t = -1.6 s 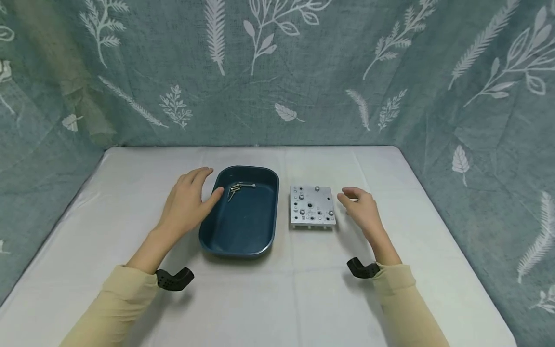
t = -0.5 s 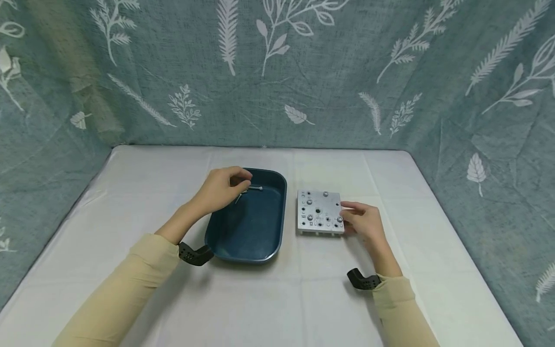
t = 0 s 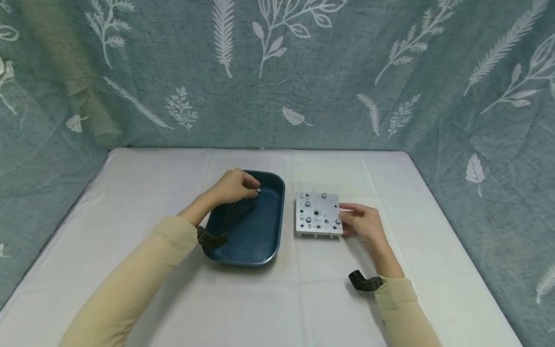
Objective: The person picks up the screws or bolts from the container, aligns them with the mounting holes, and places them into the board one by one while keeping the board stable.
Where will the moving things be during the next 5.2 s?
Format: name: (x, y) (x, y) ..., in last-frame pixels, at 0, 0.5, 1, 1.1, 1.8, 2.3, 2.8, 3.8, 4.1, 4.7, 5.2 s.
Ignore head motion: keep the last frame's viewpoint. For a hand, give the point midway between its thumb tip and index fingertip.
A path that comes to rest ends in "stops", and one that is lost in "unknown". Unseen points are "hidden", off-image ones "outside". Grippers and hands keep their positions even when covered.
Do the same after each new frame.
long silver bolt: (255, 191) (258, 192) (271, 211) (272, 211) (268, 215) (270, 194) (312, 198) (318, 209) stops
left hand: (248, 189) (251, 192) (263, 211) (264, 212) (262, 215) (264, 188) (300, 188) (309, 206) (309, 206) (283, 183) (251, 183)

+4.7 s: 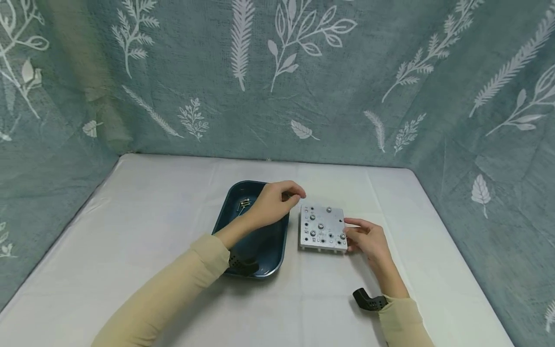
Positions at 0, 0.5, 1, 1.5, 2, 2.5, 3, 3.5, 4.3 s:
medium silver screw: (245, 204) hidden hidden hidden hidden hidden hidden hidden (272, 203)
left hand: (289, 195) (257, 194) (256, 197) (252, 208) (257, 218) (259, 222) (260, 223) (262, 217) (264, 197)

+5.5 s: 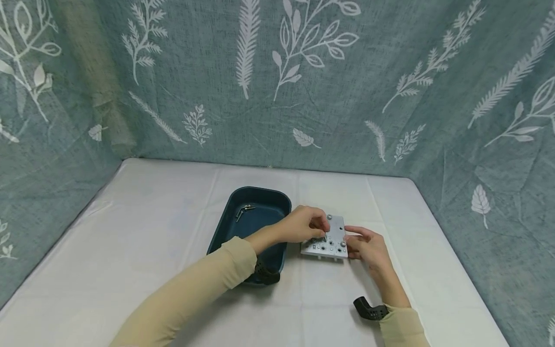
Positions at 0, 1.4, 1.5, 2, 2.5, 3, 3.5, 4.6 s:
medium silver screw: (325, 237) (335, 245) (334, 244) stops
left hand: (314, 231) (322, 241) (321, 242) (318, 228) (273, 205) (257, 208) (253, 209) (247, 226)

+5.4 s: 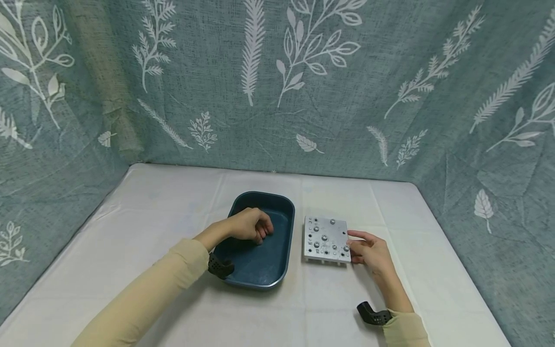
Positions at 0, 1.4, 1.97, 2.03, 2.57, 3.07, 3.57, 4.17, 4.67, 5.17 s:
small silver screw: hidden hidden (299, 217) (303, 218) (312, 231) stops
left hand: (256, 236) (258, 234) (287, 215) (291, 215) (303, 225) (302, 228) (303, 230) (278, 216) (255, 216) (255, 215)

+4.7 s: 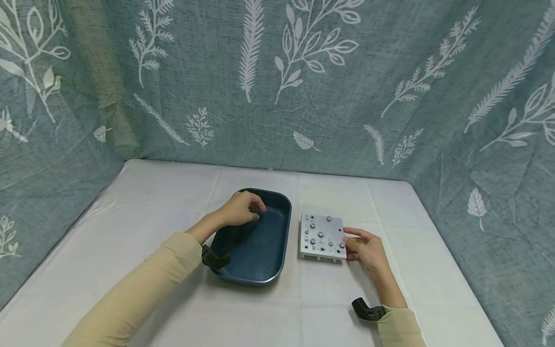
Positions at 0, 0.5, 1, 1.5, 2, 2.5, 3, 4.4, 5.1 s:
small silver screw: hidden hidden hidden (272, 230) (277, 226) (281, 221) (286, 216) (325, 243) (325, 247)
left hand: (252, 213) (251, 212) (257, 221) (263, 230) (265, 237) (265, 236) (278, 213) (315, 237) (316, 241)

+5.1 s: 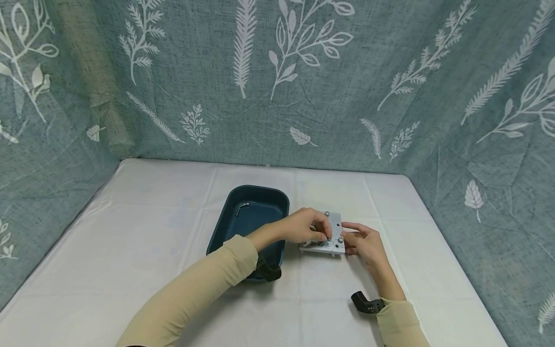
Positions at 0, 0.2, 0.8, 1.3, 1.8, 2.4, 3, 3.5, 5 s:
short silver screw: (244, 204) (244, 204) (244, 204) (244, 204) hidden hidden hidden (256, 234) (279, 220)
left hand: (315, 236) (315, 236) (312, 237) (290, 213) (254, 202) (252, 207) (243, 217) (248, 232) (271, 219)

